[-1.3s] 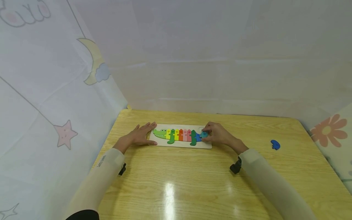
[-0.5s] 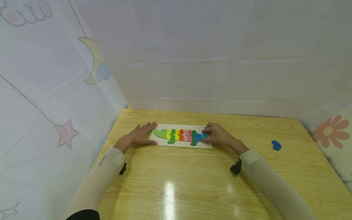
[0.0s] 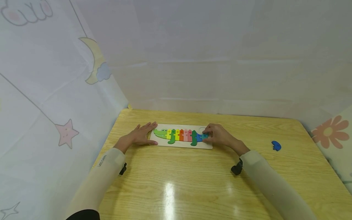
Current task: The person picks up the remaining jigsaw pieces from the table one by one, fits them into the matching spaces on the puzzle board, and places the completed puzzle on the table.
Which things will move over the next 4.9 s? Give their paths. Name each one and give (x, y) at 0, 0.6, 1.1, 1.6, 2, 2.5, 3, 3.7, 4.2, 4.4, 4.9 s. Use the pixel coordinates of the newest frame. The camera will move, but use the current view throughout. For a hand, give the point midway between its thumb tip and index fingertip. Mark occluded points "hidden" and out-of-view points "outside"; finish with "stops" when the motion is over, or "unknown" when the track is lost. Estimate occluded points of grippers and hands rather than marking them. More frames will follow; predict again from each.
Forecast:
right hand: (206, 138) (206, 138) (209, 137) (216, 137) (223, 136) (231, 136) (238, 136) (247, 137) (255, 139) (259, 138) (267, 138)

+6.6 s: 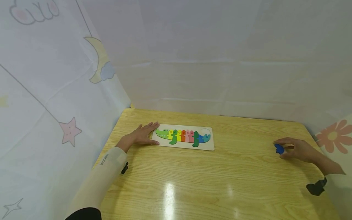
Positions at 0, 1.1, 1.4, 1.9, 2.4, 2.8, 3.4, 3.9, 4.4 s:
dark blue tail puzzle piece: (279, 149) (279, 148) (276, 147) (272, 144) (265, 141) (259, 138) (251, 136) (243, 133) (236, 132)
right hand: (283, 150) (281, 149) (279, 148) (274, 145) (267, 142) (262, 141) (254, 137) (246, 136) (239, 134)

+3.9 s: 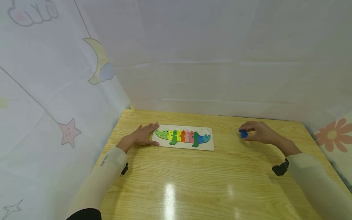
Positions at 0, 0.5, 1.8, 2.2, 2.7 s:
dark blue tail puzzle piece: (243, 133) (236, 132) (220, 130) (215, 130) (211, 130)
right hand: (246, 136) (239, 134) (224, 132) (218, 131) (214, 132)

